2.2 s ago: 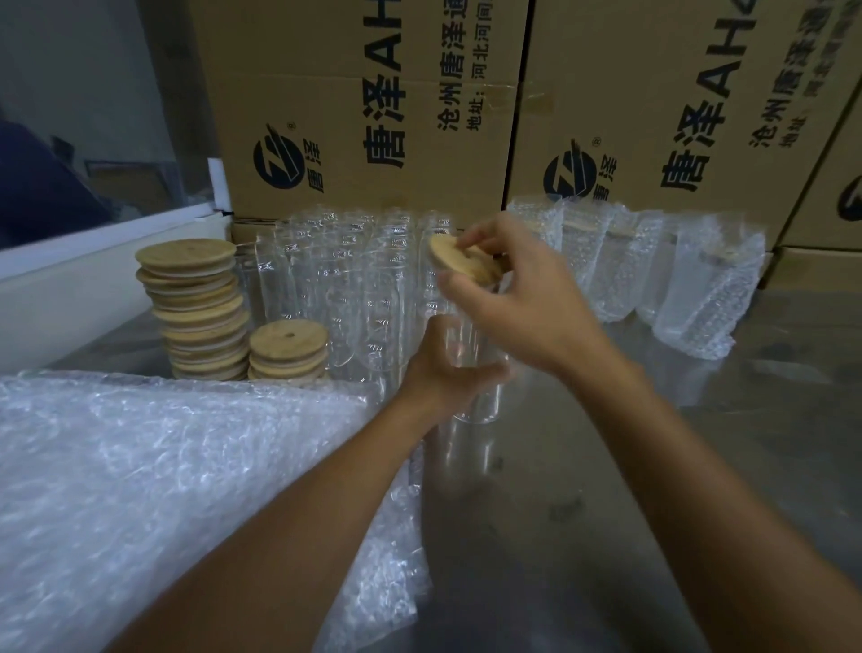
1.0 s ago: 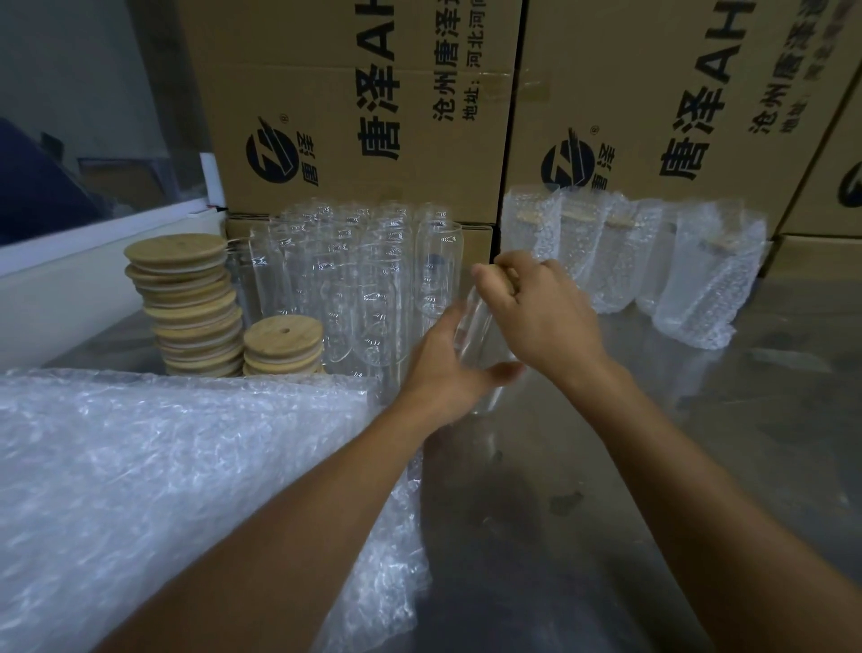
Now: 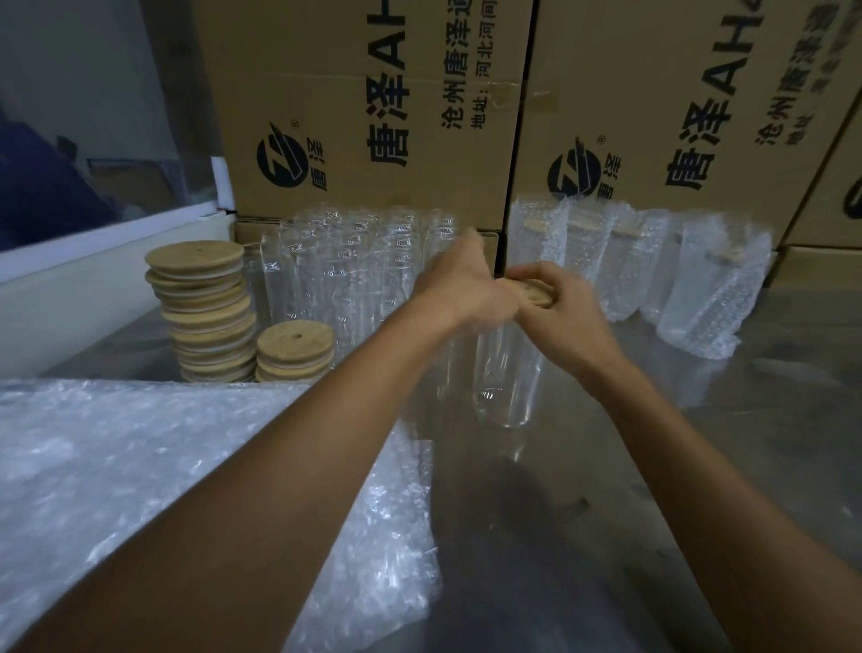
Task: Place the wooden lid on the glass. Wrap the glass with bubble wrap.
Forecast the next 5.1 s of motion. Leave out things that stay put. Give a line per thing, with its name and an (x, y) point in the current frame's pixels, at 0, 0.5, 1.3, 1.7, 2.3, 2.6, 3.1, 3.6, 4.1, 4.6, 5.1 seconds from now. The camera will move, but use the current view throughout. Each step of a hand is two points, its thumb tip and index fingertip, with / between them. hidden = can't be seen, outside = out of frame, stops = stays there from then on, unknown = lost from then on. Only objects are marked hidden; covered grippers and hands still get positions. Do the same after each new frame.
round wooden lid: (531, 291) (508, 292) (504, 295) (504, 295) (509, 298) (607, 292) (628, 316) (598, 323) (638, 323) (592, 341) (573, 341)
clear drinking glass: (512, 358) (498, 361) (492, 367) (492, 365) (500, 366) (567, 341) (566, 346) (541, 340) (569, 341) (524, 358) (516, 367)
bubble wrap pouch: (195, 451) (195, 451) (287, 453) (271, 461) (291, 429) (418, 387) (426, 406) (441, 422) (455, 409) (428, 400) (439, 398)
left hand: (501, 306)/(484, 244) (517, 381)/(488, 294) (427, 353)/(410, 356) (417, 419)/(398, 396) (414, 359)/(413, 351) (486, 318)/(504, 311) (490, 350)/(483, 337) (502, 394)/(486, 362) (475, 340)/(478, 348) (482, 314)/(489, 321) (491, 322)/(497, 318)
right hand: (490, 286)/(501, 275) (475, 307)/(493, 272) (468, 309)/(490, 283) (467, 324)/(482, 292) (462, 418)/(500, 369) (510, 373)/(527, 362) (565, 336)/(533, 359) (535, 331)/(481, 348) (528, 343)/(495, 353) (477, 405)/(508, 348) (476, 411)/(496, 355)

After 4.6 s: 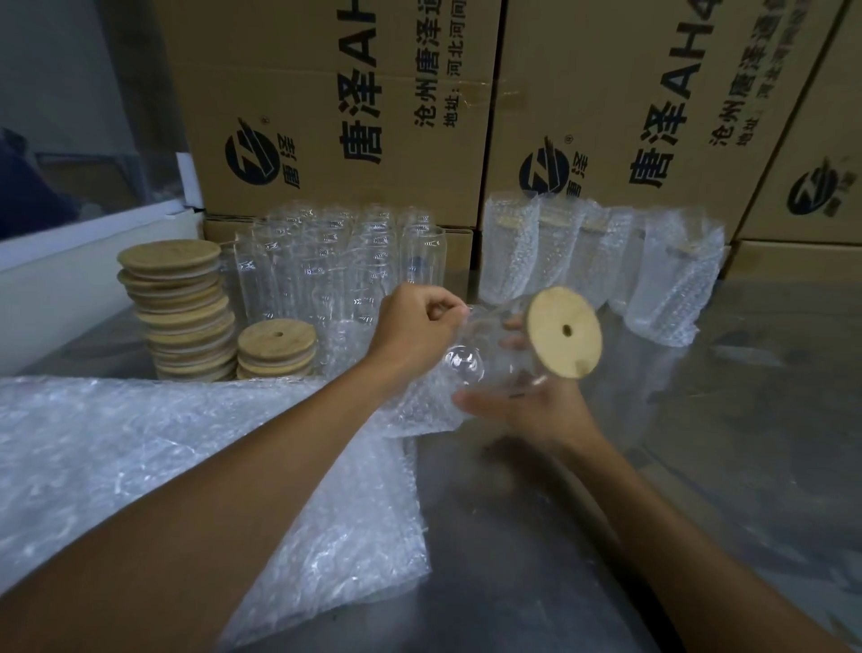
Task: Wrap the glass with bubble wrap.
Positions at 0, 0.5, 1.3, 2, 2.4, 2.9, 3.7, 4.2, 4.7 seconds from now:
round wooden lid: (564, 331) (546, 331) (550, 285) (513, 281) (516, 290) (489, 288) (488, 292) (459, 297) (528, 278)
clear drinking glass: (501, 350) (493, 358) (524, 345) (505, 350) (501, 361) (483, 355) (478, 359) (473, 361) (519, 335)
bubble wrap pouch: (411, 393) (421, 390) (490, 394) (494, 384) (495, 367) (482, 354) (479, 354) (476, 356) (521, 330)
left hand: (460, 308)/(467, 315) (469, 316)/(475, 313) (482, 376)/(481, 383) (473, 315)/(471, 327) (456, 284)/(459, 293) (513, 313)/(450, 250) (497, 299)/(462, 274) (494, 300)/(473, 289) (501, 313)/(479, 287)
right hand: (458, 396)/(486, 340) (457, 402)/(475, 347) (484, 359)/(537, 342) (491, 336)/(536, 310) (493, 327)/(550, 275) (495, 337)/(530, 267) (474, 363)/(493, 315) (445, 436)/(479, 333) (487, 390)/(529, 347)

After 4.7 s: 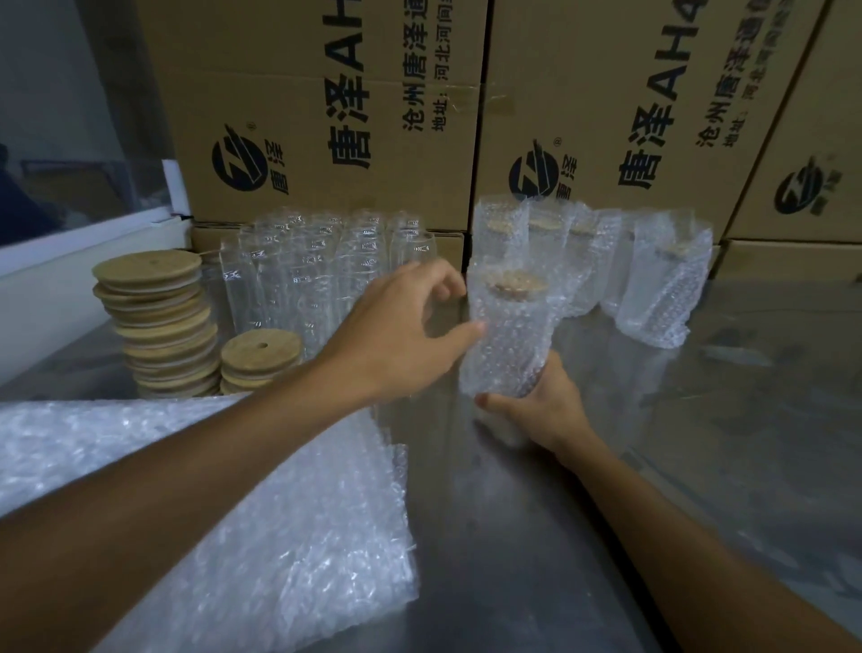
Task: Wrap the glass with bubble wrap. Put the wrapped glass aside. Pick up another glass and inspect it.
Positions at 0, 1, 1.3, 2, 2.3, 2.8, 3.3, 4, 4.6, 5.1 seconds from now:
round wooden lid: (516, 284) (602, 247) (610, 244) stops
clear drinking glass: (508, 342) (593, 290) stops
bubble wrap pouch: (509, 337) (594, 278) (599, 278) stops
clear drinking glass: (414, 253) (414, 253) (414, 253) (414, 253) (414, 253) (401, 273) (402, 282) (467, 419) (448, 408) (451, 416)
right hand: (477, 397)/(520, 352) (563, 325)/(616, 319) (577, 326)/(623, 317) (540, 345)/(545, 349) (437, 321)/(446, 300) (412, 270)/(419, 228) (409, 268)/(416, 277) (456, 312)/(478, 333) (465, 329)/(492, 287) (451, 367)/(478, 344)

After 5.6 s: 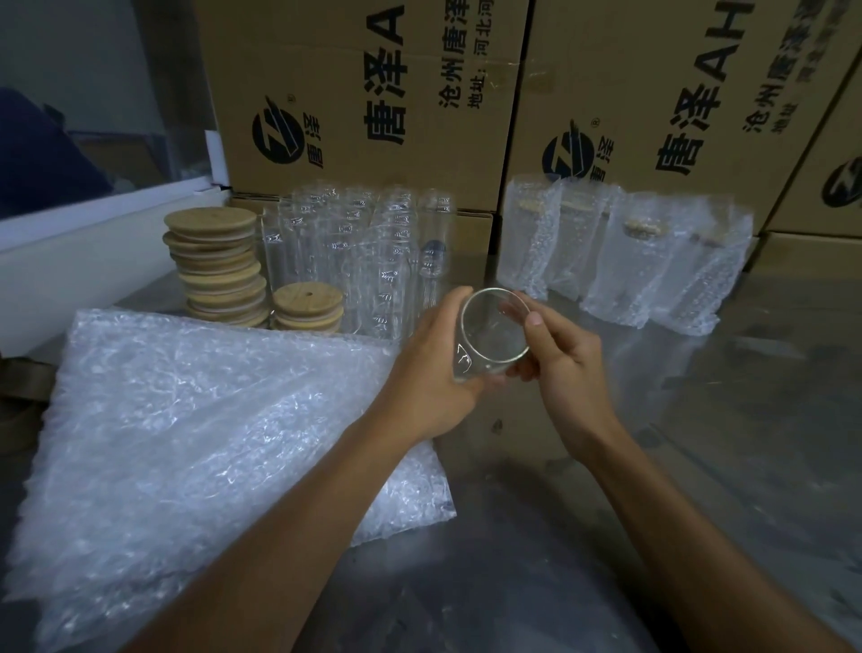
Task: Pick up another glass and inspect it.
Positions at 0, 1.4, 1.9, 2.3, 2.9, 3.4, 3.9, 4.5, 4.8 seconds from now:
clear drinking glass: (486, 337) (499, 352) (491, 333) (500, 341) (508, 319) (519, 315) (521, 335) (528, 329) (521, 327)
left hand: (510, 375)/(481, 287) (510, 400)/(497, 299) (524, 370)/(491, 285) (501, 319)/(459, 247) (496, 371)/(496, 273) (529, 358)/(490, 257) (526, 382)/(512, 279) (527, 376)/(508, 272) (525, 370)/(494, 273)
right hand: (531, 319)/(511, 297) (532, 302)/(530, 330) (504, 318)/(509, 280) (543, 302)/(484, 324) (554, 308)/(508, 311) (567, 292)/(530, 283) (541, 296)/(539, 316) (531, 307)/(542, 283) (578, 296)/(545, 282)

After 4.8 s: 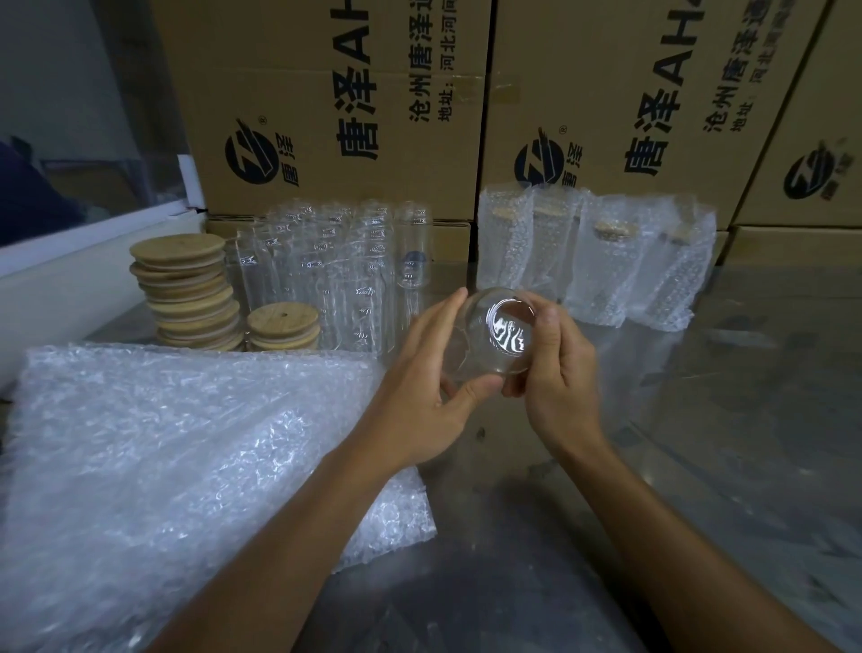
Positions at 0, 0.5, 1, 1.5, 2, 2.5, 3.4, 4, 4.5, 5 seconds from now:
clear drinking glass: (490, 337) (472, 325) (464, 322) (464, 314) (452, 316) (480, 334) (487, 345) (491, 343) (484, 350) (483, 346)
left hand: (500, 378)/(464, 284) (488, 381)/(475, 291) (473, 381)/(456, 281) (468, 381)/(468, 293) (468, 354)/(417, 272) (491, 392)/(449, 285) (491, 372)/(448, 278) (468, 345)/(459, 287) (470, 349)/(446, 284) (480, 344)/(453, 277)
right hand: (546, 303)/(513, 291) (480, 333)/(505, 314) (474, 340)/(491, 285) (454, 368)/(493, 299) (468, 340)/(488, 278) (470, 328)/(515, 257) (491, 301)/(521, 246) (533, 279)/(497, 280) (530, 274)/(478, 272) (499, 296)/(522, 254)

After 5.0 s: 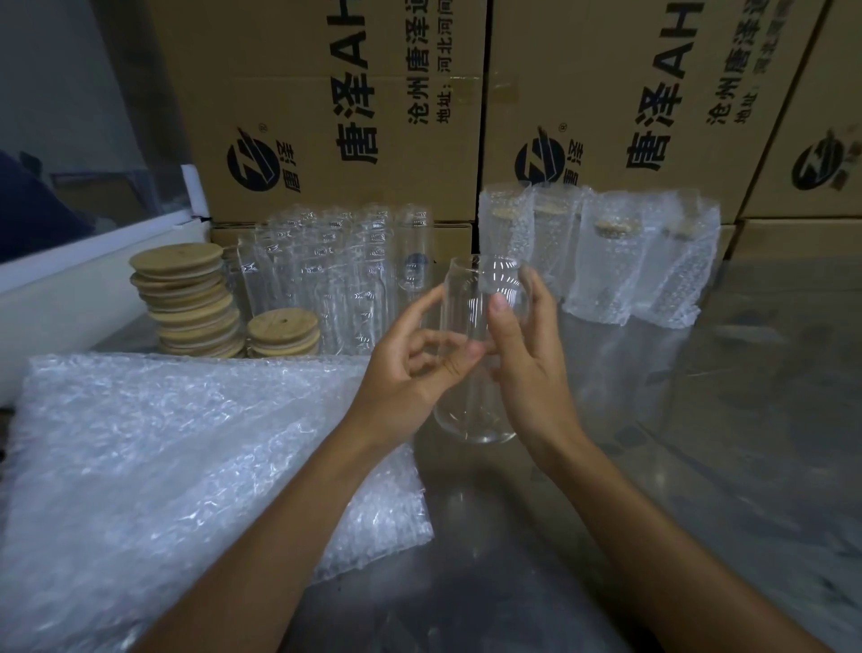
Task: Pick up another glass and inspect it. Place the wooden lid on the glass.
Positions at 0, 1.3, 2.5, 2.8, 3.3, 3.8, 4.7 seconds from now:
clear drinking glass: (481, 349) (457, 342) (458, 340) (458, 340) (458, 340) (457, 340) (471, 343)
round wooden lid: (283, 324) (283, 324) (287, 325) (295, 316) (409, 294) (541, 298) (498, 296)
left hand: (477, 346)/(450, 280) (454, 364)/(434, 282) (290, 355)/(302, 339) (293, 337)/(308, 313) (407, 306)/(411, 279) (465, 347)/(430, 277) (512, 378)/(460, 293)
right hand: (495, 297)/(519, 254) (453, 356)/(480, 291) (492, 339)/(489, 338) (495, 333)/(490, 333) (473, 328)/(497, 275) (529, 297)/(535, 291) (501, 309)/(494, 271)

